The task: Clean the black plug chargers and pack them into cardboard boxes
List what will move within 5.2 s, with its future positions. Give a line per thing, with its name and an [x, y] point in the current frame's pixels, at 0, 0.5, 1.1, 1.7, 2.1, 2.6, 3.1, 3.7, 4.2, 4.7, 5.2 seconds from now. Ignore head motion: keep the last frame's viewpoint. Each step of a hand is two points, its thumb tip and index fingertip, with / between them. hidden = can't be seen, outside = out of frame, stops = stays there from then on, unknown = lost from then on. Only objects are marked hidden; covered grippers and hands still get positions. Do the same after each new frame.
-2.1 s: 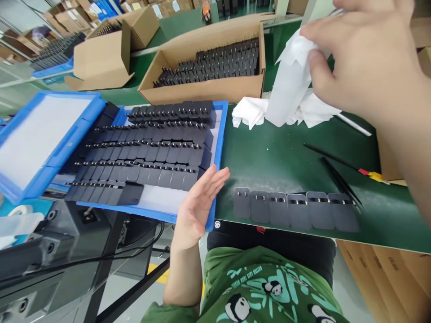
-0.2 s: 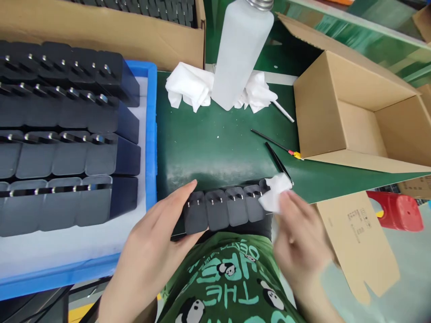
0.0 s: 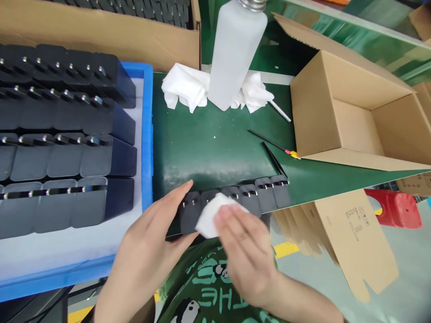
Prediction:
white cleaning wipe: [215, 215] [344, 185] outside outside outside outside outside outside outside outside outside
left hand: [193, 220]/[192, 186] [180, 235]/[164, 201] [175, 219]/[173, 195] [179, 221]/[177, 197] [178, 222]/[177, 199] [170, 220]/[178, 201] [170, 218]/[178, 201] [169, 220]/[177, 199] stops
right hand: [233, 236]/[211, 215] [370, 190]/[358, 166] unknown

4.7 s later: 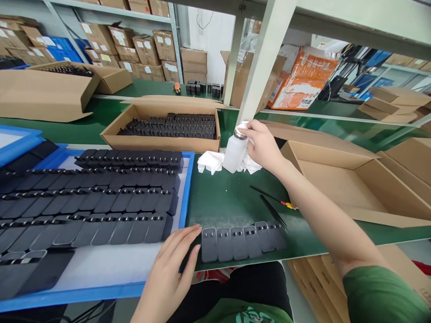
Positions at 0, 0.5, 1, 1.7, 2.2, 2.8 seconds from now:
white cleaning wipe: [242, 128] [243, 128] [244, 129] [243, 128] [246, 133] [214, 227]
left hand: [196, 248]/[202, 229] [196, 247]/[203, 229] [196, 247]/[203, 230] [196, 246]/[204, 229] [240, 304]/[255, 285] [257, 268]/[280, 260]
right hand: [251, 138]/[236, 135] [250, 138]/[235, 136] [252, 137]/[236, 134] [254, 135]/[237, 133] [248, 137]/[232, 134] [229, 223]/[215, 239]

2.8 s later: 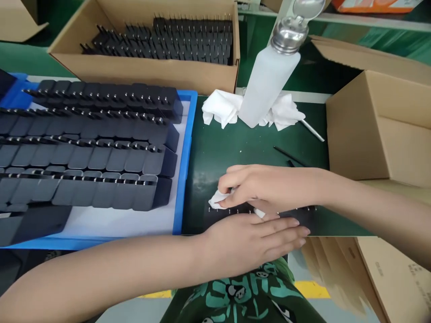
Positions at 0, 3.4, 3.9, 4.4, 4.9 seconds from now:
white cleaning wipe: [220, 198] [186, 263] [218, 231] [364, 219] [331, 198]
left hand: [270, 247]/[301, 243] [218, 231]/[210, 178] [215, 230]/[209, 179] [222, 236]/[216, 180] [248, 227]/[252, 197]
right hand: [240, 195]/[220, 212] [194, 293]/[192, 280] [219, 266]/[209, 252] [359, 230]/[365, 217] [320, 193]/[314, 184]

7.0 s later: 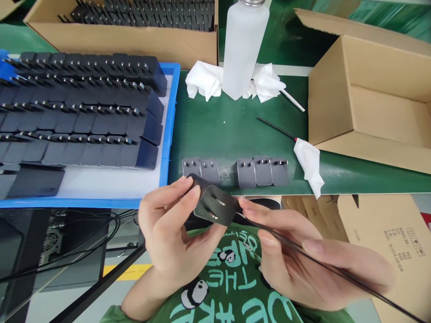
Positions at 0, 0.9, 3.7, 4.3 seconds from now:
black tweezers: [327, 266] [330, 253] [326, 240] [323, 236]
right hand: [267, 240]/[258, 225] [254, 223]/[248, 210] [269, 230]/[278, 214] [259, 231]/[271, 214]

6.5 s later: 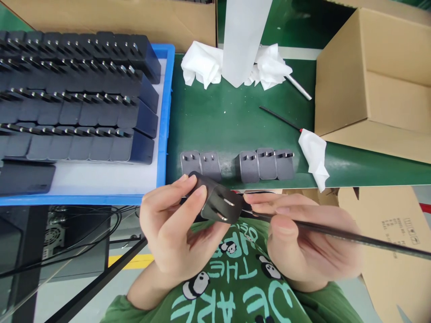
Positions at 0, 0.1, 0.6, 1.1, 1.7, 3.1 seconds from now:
black tweezers: [337, 234] [337, 238] [337, 235] [339, 229] [340, 236] [324, 270]
left hand: [214, 203]/[206, 185] [214, 203]/[205, 184] [216, 200]/[210, 183] [218, 198]/[211, 179] [218, 199]/[213, 180] [219, 209]/[212, 189]
right hand: [263, 223]/[273, 215] [262, 227]/[274, 216] [262, 222]/[269, 216] [263, 217]/[274, 211] [261, 218]/[269, 215] [249, 218]/[242, 206]

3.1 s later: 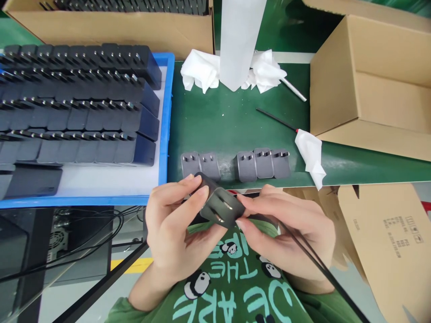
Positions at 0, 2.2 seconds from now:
black plug charger: [221, 205] [209, 202]
left hand: [218, 207]/[210, 185] [212, 198]/[200, 172]

